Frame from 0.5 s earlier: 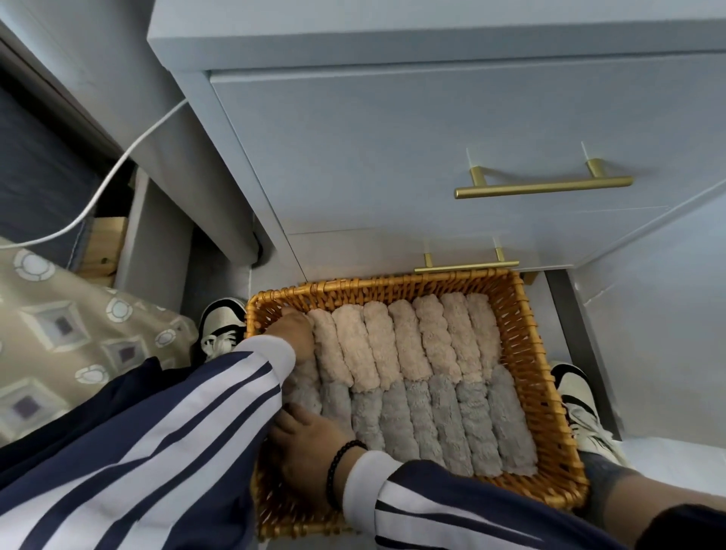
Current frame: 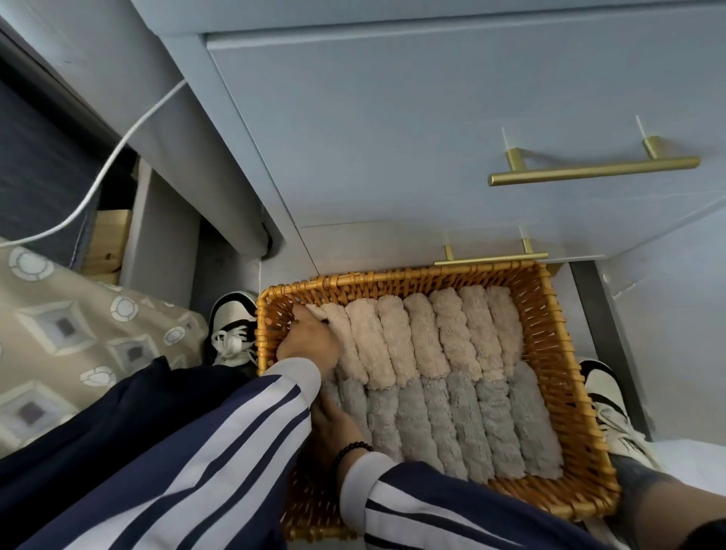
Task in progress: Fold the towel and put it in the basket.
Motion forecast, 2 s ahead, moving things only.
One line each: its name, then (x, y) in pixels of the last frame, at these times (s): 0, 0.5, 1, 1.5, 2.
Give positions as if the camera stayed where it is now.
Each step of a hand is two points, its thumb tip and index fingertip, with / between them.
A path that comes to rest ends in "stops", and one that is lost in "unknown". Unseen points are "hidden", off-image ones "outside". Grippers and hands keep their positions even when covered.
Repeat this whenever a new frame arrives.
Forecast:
left hand: (321, 327)/(305, 317) (326, 343)/(298, 329) (353, 451)/(308, 421) (348, 458)/(303, 398) (339, 439)/(301, 403)
right hand: (312, 458)/(287, 425) (361, 427)/(349, 422) (478, 444)/(515, 394) (469, 438)/(501, 372) (496, 432)/(520, 377)

